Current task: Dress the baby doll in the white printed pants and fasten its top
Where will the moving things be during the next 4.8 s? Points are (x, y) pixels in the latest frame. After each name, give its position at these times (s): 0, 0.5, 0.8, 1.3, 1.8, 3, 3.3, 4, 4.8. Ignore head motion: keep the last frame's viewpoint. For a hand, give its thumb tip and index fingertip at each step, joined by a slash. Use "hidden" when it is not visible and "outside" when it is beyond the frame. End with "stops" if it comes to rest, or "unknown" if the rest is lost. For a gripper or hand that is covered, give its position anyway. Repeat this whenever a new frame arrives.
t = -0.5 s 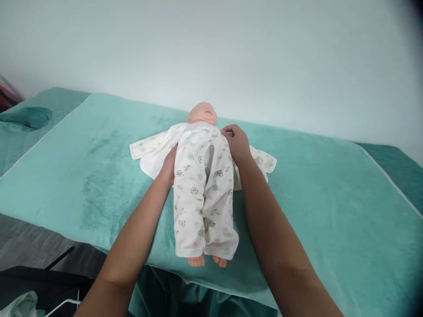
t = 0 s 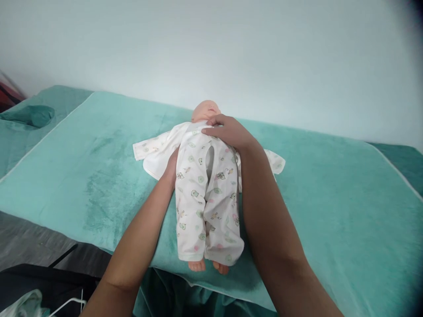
white printed baby pants: (208, 194) (206, 193) (207, 193) (207, 193) (206, 193) (206, 190) (206, 190) (203, 196) (202, 202)
left hand: (189, 144)/(190, 146) (184, 140)/(191, 145) (180, 143)/(186, 140) (185, 135)/(188, 137) (184, 134)/(185, 137) (190, 131)/(187, 133) (186, 128)/(183, 130) (168, 213)/(171, 208) (180, 267)/(182, 252)
right hand: (204, 131)/(209, 130) (211, 124)/(216, 125) (210, 124)/(211, 126) (220, 128)/(218, 127) (227, 140)/(227, 140) (215, 126)/(221, 130) (216, 120)/(219, 123) (210, 260)/(211, 248) (192, 256)/(187, 255)

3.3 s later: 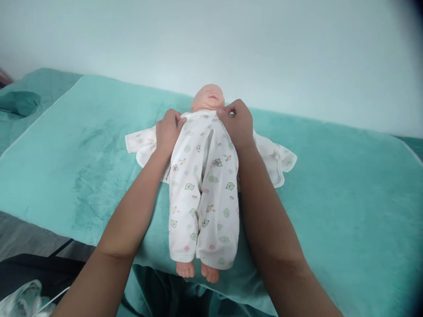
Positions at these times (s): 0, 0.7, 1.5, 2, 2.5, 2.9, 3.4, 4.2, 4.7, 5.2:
white printed baby pants: (204, 187) (200, 197) (199, 218) (200, 231) (205, 254) (209, 284) outside hidden hidden hidden
white printed baby top: (205, 117) (205, 117) (205, 117) (205, 117) (205, 117) (205, 117) (205, 117) (205, 117) (201, 125) (202, 124)
left hand: (183, 118)/(180, 120) (160, 214)/(164, 209) (172, 275)/(173, 260) (167, 265)/(166, 250) (210, 279)/(209, 263) (199, 275)/(202, 274) (180, 277)/(187, 265) (163, 199)/(167, 184) (176, 187)/(185, 174) (177, 186)/(186, 174)
right hand: (218, 108)/(222, 112) (205, 268)/(206, 259) (184, 264)/(180, 262) (224, 288)/(221, 273) (228, 286)/(224, 285) (226, 292)/(222, 292) (230, 291)/(226, 287) (231, 211)/(223, 197) (223, 189)/(218, 185) (219, 195)/(215, 184)

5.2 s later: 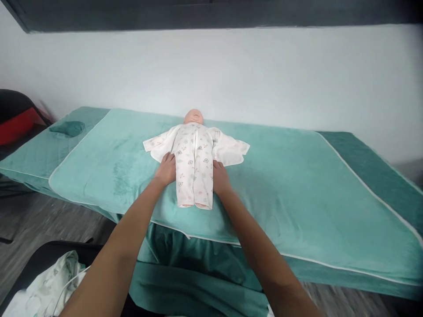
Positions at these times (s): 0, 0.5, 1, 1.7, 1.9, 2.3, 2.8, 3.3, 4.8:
white printed baby top: (194, 135) (196, 136) (196, 138) (195, 140) (195, 141) (194, 142) (192, 145) stops
left hand: (179, 169)/(185, 162) (180, 168)/(185, 161) (178, 168)/(184, 163) (162, 163)/(166, 161) (158, 159)/(156, 153) (162, 157)/(162, 155) (162, 157)/(163, 157) (162, 157)/(163, 157) (161, 158)/(159, 154)
right hand: (206, 171)/(204, 166) (205, 168)/(203, 166) (204, 176)/(203, 172) (233, 160)/(233, 159) (236, 158)/(243, 156) (232, 144)/(230, 142) (202, 165)/(201, 154) (208, 173)/(208, 173) (251, 144)/(252, 140)

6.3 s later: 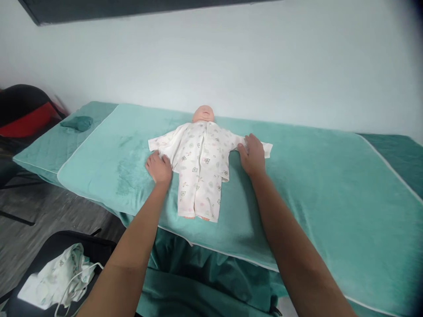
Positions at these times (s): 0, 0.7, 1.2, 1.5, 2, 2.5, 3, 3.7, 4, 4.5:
left hand: (164, 156)/(159, 151) (167, 151)/(163, 148) (183, 150)/(184, 149) (192, 132)/(187, 128) (193, 118)/(196, 115) (201, 121)/(200, 125) (204, 114)/(204, 115) (205, 115)/(205, 117) (208, 116)/(205, 116) (201, 120)/(206, 118)
right hand: (239, 144)/(243, 135) (199, 132)/(197, 124) (199, 130)/(197, 125) (217, 122)/(212, 119) (208, 125)/(210, 125) (209, 124)/(211, 127) (209, 114)/(207, 118) (210, 116)/(206, 119) (204, 121)/(205, 119) (208, 122)/(208, 118)

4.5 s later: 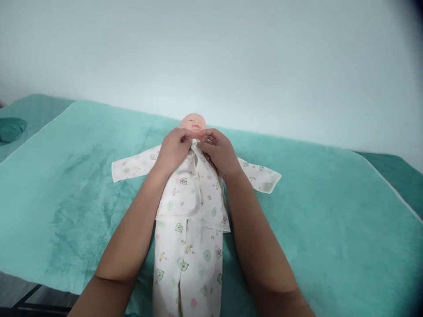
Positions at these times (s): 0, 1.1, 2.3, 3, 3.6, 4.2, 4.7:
left hand: (189, 140)/(196, 138) (192, 142)/(202, 141) (194, 158)/(194, 159) (197, 156)/(195, 158) (198, 152)/(195, 161) (191, 160)/(194, 162) (192, 160)/(194, 163)
right hand: (199, 145)/(198, 138) (202, 137)/(201, 144) (194, 162)/(197, 165) (203, 157)/(201, 156) (201, 158)/(198, 157) (196, 164)/(198, 155) (193, 167)/(195, 155)

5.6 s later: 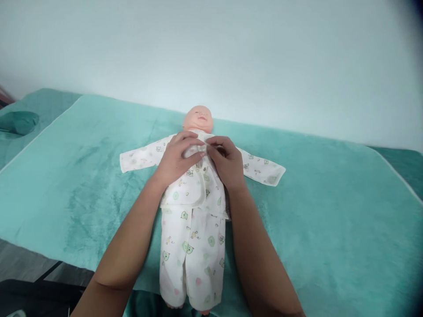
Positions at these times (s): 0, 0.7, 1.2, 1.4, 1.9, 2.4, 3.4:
left hand: (204, 153)/(205, 147) (202, 173)/(199, 174) (199, 171)/(193, 174) (199, 172)/(193, 175) (199, 174)/(194, 177) (201, 172)/(195, 178) (195, 176)/(195, 178)
right hand: (211, 148)/(208, 143) (210, 180)/(211, 182) (208, 180)/(207, 178) (206, 177)/(208, 180) (206, 177)/(215, 183) (202, 175)/(202, 180) (202, 181)/(208, 174)

